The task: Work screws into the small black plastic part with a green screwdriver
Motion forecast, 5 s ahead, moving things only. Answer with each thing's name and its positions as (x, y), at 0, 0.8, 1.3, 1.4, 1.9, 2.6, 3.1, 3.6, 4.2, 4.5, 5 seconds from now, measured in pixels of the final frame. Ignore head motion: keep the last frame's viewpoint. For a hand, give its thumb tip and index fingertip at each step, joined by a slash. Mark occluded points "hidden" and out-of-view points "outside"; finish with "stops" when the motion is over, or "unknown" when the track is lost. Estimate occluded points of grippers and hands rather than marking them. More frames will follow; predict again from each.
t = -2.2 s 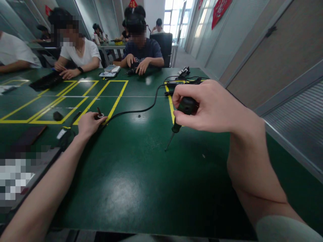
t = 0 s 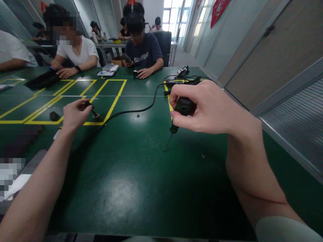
green-handled screwdriver: (176, 122) (177, 123) (177, 123) (177, 123) (176, 123) (177, 124) (189, 108) (178, 108) (173, 105) (173, 107) (177, 110)
small black plastic part: (95, 116) (95, 114) (95, 114) (95, 114) (94, 115) (130, 119) (152, 136) stops
left hand: (93, 106)/(90, 101) (98, 113)/(94, 107) (100, 116)/(96, 113) (100, 116)/(96, 114) (101, 117)/(93, 113) (136, 125)/(133, 119) (157, 144)/(155, 135) stops
right hand: (173, 114)/(176, 111) (172, 115)/(176, 111) (172, 115)/(176, 111) (172, 115)/(176, 111) (172, 115)/(176, 111) (170, 116)/(176, 111) (187, 93)/(199, 92) (174, 96)/(185, 93) (171, 94)/(177, 88) (174, 96)/(172, 92) (176, 96)/(184, 100)

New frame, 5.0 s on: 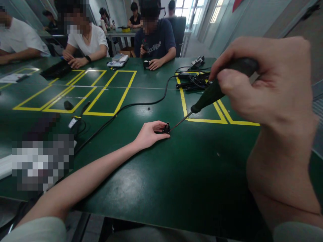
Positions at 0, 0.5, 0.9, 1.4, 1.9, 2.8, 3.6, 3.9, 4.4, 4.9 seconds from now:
right hand: (211, 80)/(219, 86) (197, 73)/(215, 80) (204, 71)/(216, 80) (209, 77)/(208, 74) (206, 75)/(215, 80) (204, 74)/(218, 81) (208, 79)/(216, 78) (203, 73)/(220, 81) (212, 86)/(211, 77) (206, 75)/(218, 75)

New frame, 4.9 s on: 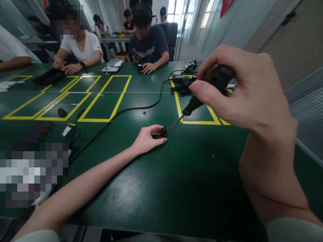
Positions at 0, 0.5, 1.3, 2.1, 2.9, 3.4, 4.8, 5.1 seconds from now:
green-handled screwdriver: (195, 102) (219, 94) (230, 95) (212, 100) (201, 105) (198, 106) (197, 106) (194, 105)
right hand: (193, 85)/(204, 85) (217, 67)/(231, 73) (234, 65)/(248, 69) (211, 80)/(223, 82) (198, 89)/(211, 87) (188, 90)/(206, 87) (190, 90)/(198, 89) (201, 95)/(197, 87)

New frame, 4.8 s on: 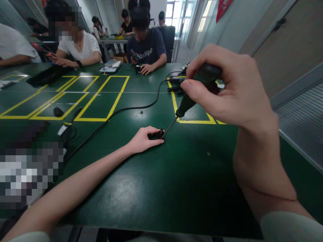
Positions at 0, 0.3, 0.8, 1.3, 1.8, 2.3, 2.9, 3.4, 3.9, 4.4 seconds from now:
left hand: (163, 142)/(165, 136) (163, 142)/(164, 136) (163, 141)/(163, 136) (164, 141)/(162, 134) (162, 137)/(159, 131) stops
right hand: (180, 86)/(187, 86) (190, 92)/(186, 83) (184, 86)/(172, 71) (183, 84)/(180, 77) (186, 86)/(182, 81) (176, 86)/(188, 86) (187, 89)/(188, 85) (178, 85)/(188, 85) (186, 90)/(185, 84) (180, 84)/(186, 82)

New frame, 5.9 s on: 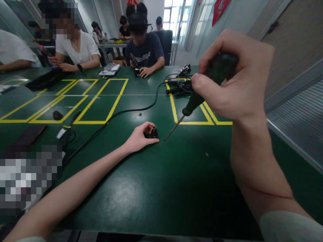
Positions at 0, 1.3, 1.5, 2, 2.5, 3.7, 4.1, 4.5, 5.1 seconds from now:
green-handled screwdriver: (196, 99) (182, 102) (182, 101) (177, 97) (178, 97) (178, 97) (178, 100) stops
right hand: (193, 81)/(208, 80) (180, 89)/(189, 86) (181, 91)/(188, 83) (170, 77)/(181, 80) (173, 82)/(179, 81) (171, 84)/(178, 81) (176, 84)/(178, 85) (179, 85)/(179, 82) (175, 85)/(176, 82)

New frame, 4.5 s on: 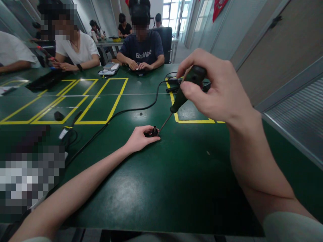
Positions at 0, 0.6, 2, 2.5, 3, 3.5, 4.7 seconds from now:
green-handled screwdriver: (180, 99) (179, 100) (178, 100) (203, 91) (199, 92) (199, 94) (200, 95)
right hand: (178, 86)/(178, 83) (174, 86)/(175, 83) (170, 89)/(179, 84) (201, 72)/(213, 68) (198, 76)/(208, 73) (199, 77)/(211, 71) (195, 70)/(207, 71)

